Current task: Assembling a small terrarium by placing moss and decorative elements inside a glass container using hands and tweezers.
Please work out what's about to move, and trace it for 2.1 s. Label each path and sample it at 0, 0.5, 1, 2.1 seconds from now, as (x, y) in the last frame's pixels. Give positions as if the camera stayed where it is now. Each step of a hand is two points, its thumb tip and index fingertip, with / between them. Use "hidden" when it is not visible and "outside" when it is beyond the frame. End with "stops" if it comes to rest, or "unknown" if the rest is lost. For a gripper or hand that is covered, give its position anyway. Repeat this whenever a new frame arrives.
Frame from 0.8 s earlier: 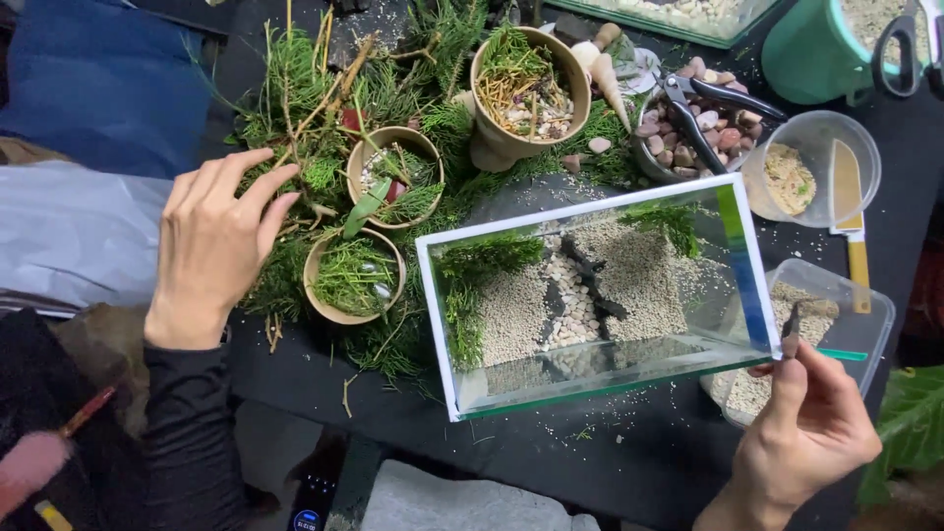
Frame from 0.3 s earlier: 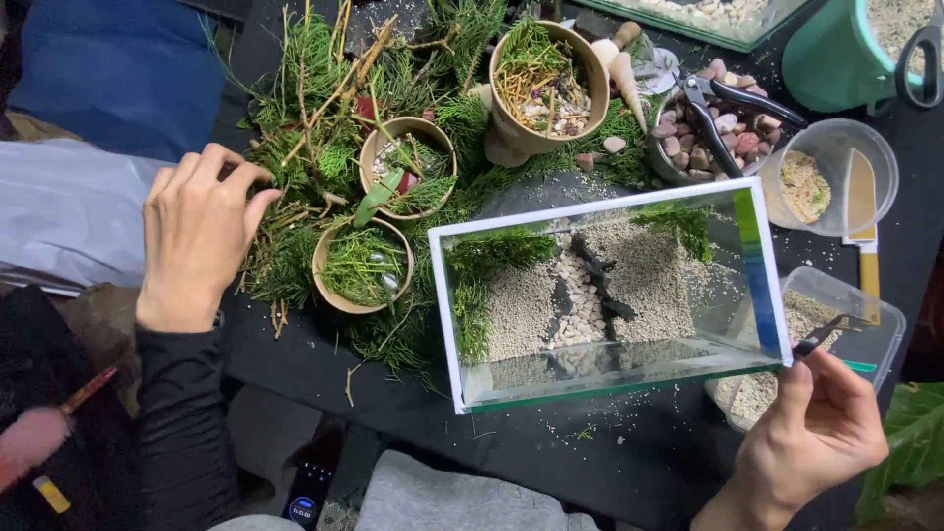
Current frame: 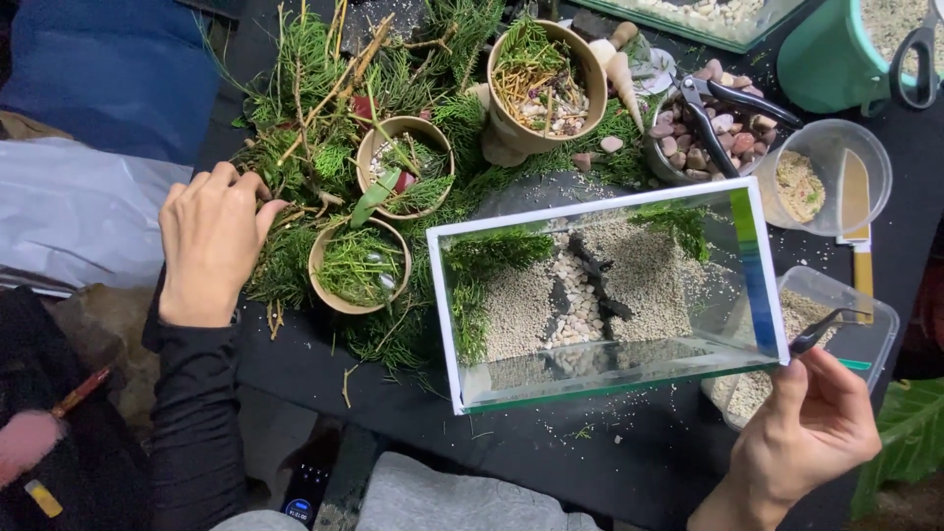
curved metal tweezers: (816, 330) (814, 328) (912, 349) (670, 264)
green conifer sprig: (274, 171) (236, 126) (539, 74) (635, 177)
left hand: (281, 207)/(252, 197) (200, 159)/(173, 151) (476, 100)/(437, 119) (582, 197)/(551, 198)
right hand: (798, 356)/(815, 348) (796, 356)/(812, 349) (864, 373)/(926, 354) (663, 280)/(676, 264)

